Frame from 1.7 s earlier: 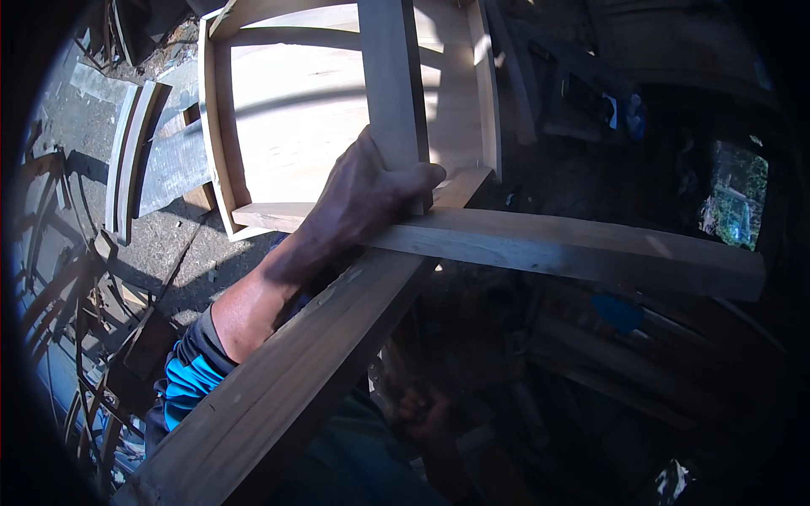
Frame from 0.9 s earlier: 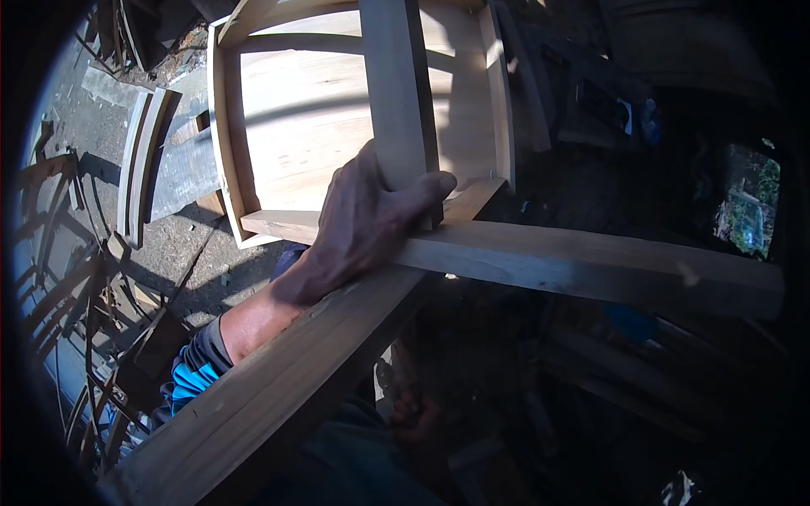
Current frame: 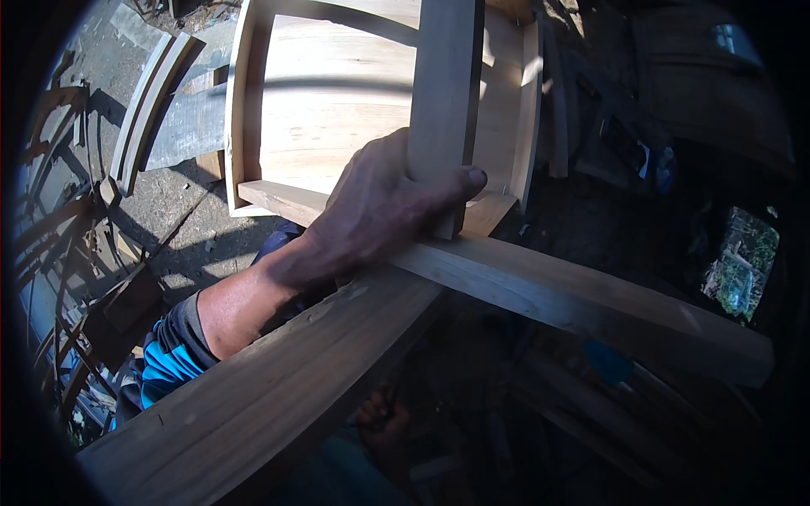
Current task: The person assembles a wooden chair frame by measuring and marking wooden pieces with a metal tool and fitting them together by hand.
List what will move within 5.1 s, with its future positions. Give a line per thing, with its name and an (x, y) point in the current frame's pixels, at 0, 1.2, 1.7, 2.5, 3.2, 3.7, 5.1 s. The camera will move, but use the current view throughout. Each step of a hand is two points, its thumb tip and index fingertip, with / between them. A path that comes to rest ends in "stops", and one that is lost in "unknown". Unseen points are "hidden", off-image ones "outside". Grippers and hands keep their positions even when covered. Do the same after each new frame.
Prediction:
wooden X-leg frame with crossbar: (447, 76) (456, 44) (455, 29) (437, 32) (452, 38) (451, 41) (444, 54)
left hand: (474, 174)/(446, 180) (477, 179)/(443, 185) (490, 141)/(464, 133) (438, 183)/(403, 157) (474, 139)/(455, 121) (470, 126)/(448, 110) (450, 153)/(415, 135)
right hand: (394, 392)/(383, 386) (401, 405)/(407, 392) (396, 415)/(421, 405) (371, 404)/(408, 396) (357, 404)/(383, 400) (360, 393)/(380, 391) (362, 386)/(378, 378)

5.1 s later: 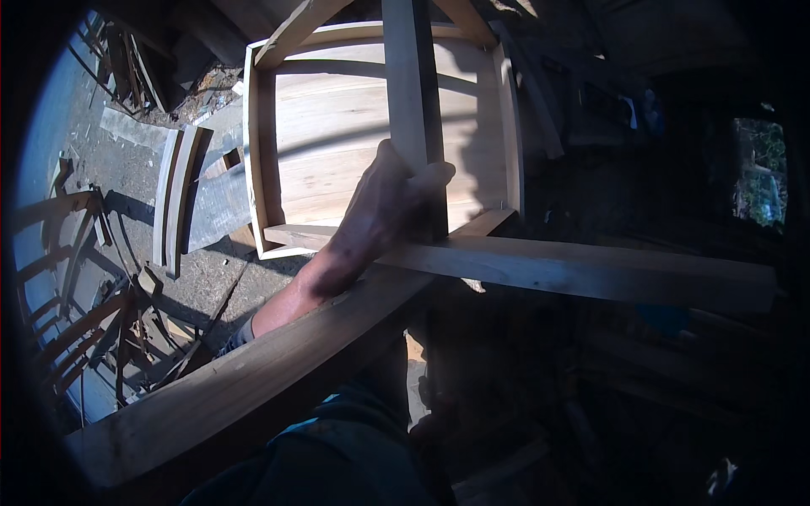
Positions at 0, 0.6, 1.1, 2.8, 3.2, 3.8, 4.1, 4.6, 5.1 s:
wooden X-leg frame with crossbar: (413, 95) (402, 75) (405, 64) (398, 68) (399, 72) (396, 74) (390, 59) (397, 62) (417, 74)
long metal T-handle tool: hidden (410, 360) (425, 291) (417, 343) (399, 329) (409, 346) (419, 359) (399, 330) (410, 340)
left hand: (442, 168)/(414, 163) (426, 172)/(410, 170) (444, 100)/(421, 99) (427, 87)/(416, 101) (421, 89)/(411, 102) (425, 82)/(412, 96) (420, 75)/(403, 91) (425, 85)/(409, 98) (438, 182)/(415, 192)
right hand: (432, 394)/(445, 383) (427, 392)/(418, 388) (410, 382)/(417, 363) (424, 405)/(448, 403) (412, 391)/(396, 393) (411, 416)/(438, 405) (421, 413)/(454, 404) (409, 391)/(391, 390) (407, 424)/(435, 407)

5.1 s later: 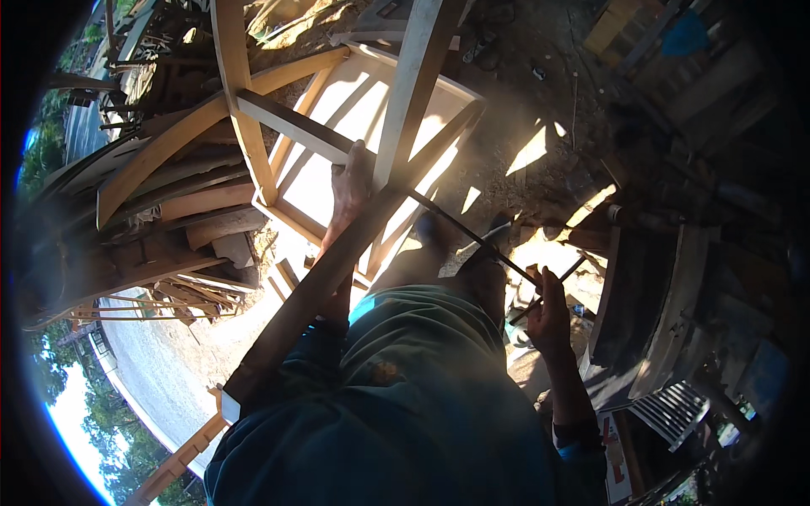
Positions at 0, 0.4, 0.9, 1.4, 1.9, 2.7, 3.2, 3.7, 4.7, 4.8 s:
long metal T-handle tool: (480, 240) (476, 242) (474, 235) (493, 236) (504, 243) (484, 240) (500, 231) hidden hidden hidden
left hand: (368, 150)/(372, 165) (380, 154)/(380, 158) (380, 154)/(375, 160) (376, 149)/(374, 157) (361, 150)/(367, 161) (368, 149)/(364, 159) (369, 143)/(350, 155) (366, 133)/(353, 152) (378, 137)/(366, 155) (377, 137)/(365, 154)
right hand: (540, 305)/(545, 271) (522, 283)/(534, 267) (530, 273)/(516, 287) (542, 277)/(546, 283) (539, 304)/(546, 283) (530, 284)/(538, 285) (557, 267)/(554, 283) (432, 171)/(433, 175) (401, 163)/(404, 166) (399, 164)/(402, 167)

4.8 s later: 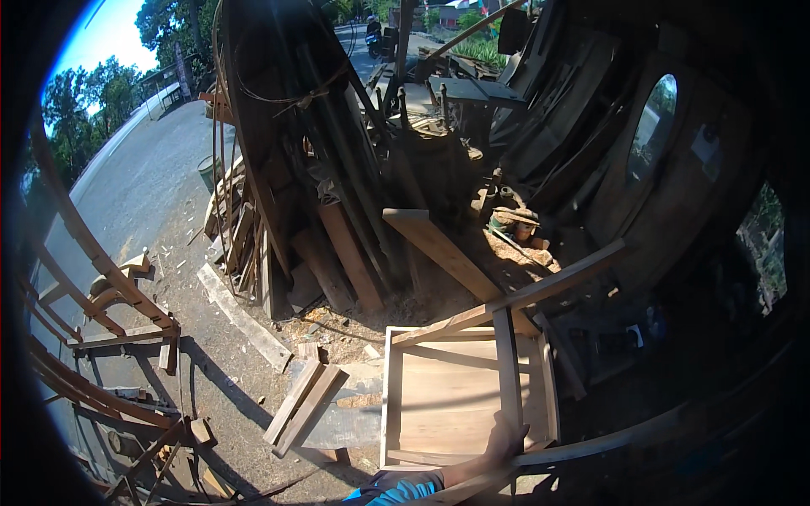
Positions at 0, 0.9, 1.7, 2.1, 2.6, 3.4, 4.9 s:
wooden X-leg frame with crossbar: (509, 377) (510, 377) (497, 368) (492, 363) (492, 363) (490, 364) (468, 379)
long metal T-handle tool: hidden hidden outside outside outside hidden (591, 399)
left hand: (529, 424)/(507, 420) (531, 426)/(510, 423) (520, 437)/(504, 422) (511, 443)/(508, 418) (498, 453)/(514, 417) (517, 413)/(499, 407) (410, 479)/(394, 469)
right hand: (517, 446)/(512, 446) (521, 449)/(515, 448) outside outside outside outside (590, 410)/(588, 405)

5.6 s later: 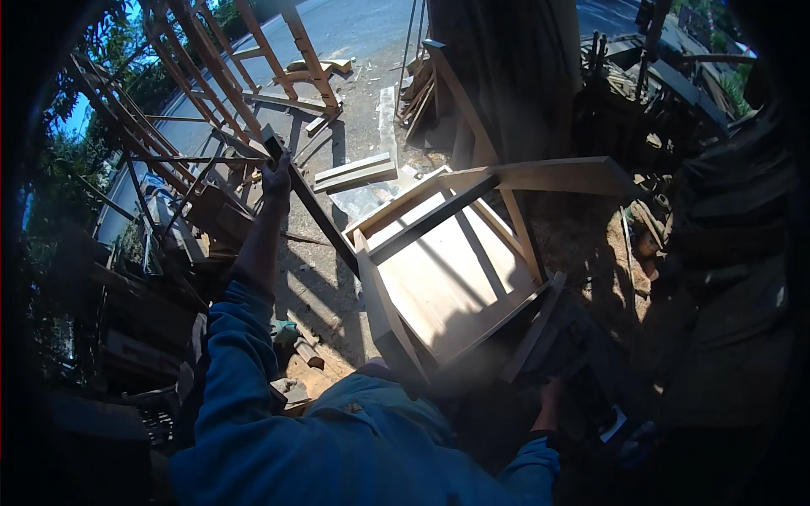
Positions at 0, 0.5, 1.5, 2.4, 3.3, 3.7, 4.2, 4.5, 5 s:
wooden X-leg frame with crossbar: (433, 220) (391, 196) (432, 215) (428, 207) (419, 211) (417, 208) (414, 209) (416, 214) (438, 204)
left hand: (285, 155)/(280, 157) (330, 209)/(333, 212) (355, 259)/(358, 239) (315, 208)/(344, 215) (312, 200)/(324, 207) (322, 202)/(326, 209) (336, 204)/(329, 205) (337, 237)/(342, 236) (362, 242)/(354, 243)
right hand: (544, 384)/(549, 379) (440, 322)/(472, 296) (415, 373)/(436, 351) (458, 410)/(468, 378) (448, 395)/(460, 371) (448, 390)/(464, 364) (417, 346)/(438, 333) (430, 340)/(442, 319) (465, 330)/(471, 305)

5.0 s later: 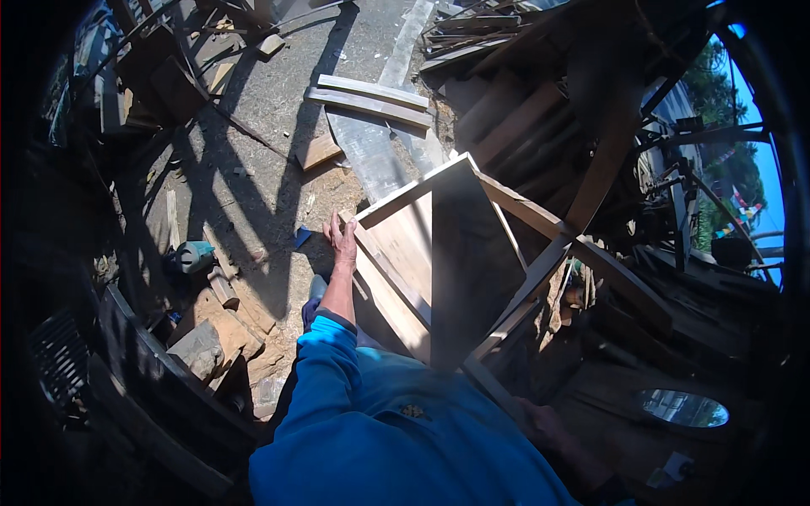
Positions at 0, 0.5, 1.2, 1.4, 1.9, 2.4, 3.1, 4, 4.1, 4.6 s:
wooden X-leg frame with crossbar: (525, 295) (539, 279) (542, 275) (518, 304) (521, 293) (511, 297) (517, 290) (510, 294) (509, 291) (514, 286)
left hand: (352, 220)/(335, 210) (340, 223)/(339, 224) (353, 219)/(350, 227) (341, 243)/(339, 243) (351, 249)/(335, 241) (354, 252)/(338, 245) (359, 239)/(342, 231) (351, 240)/(341, 235) (347, 241)/(338, 236) (354, 222)/(342, 209)
right hand: (510, 430)/(511, 401) (512, 441)/(512, 409) (526, 438)/(525, 409) (524, 420)/(529, 390) (546, 411)/(551, 392) (547, 430)/(552, 421) (559, 452)/(562, 427) (643, 304)/(659, 288) (639, 301)/(653, 292) (657, 326)/(671, 308)

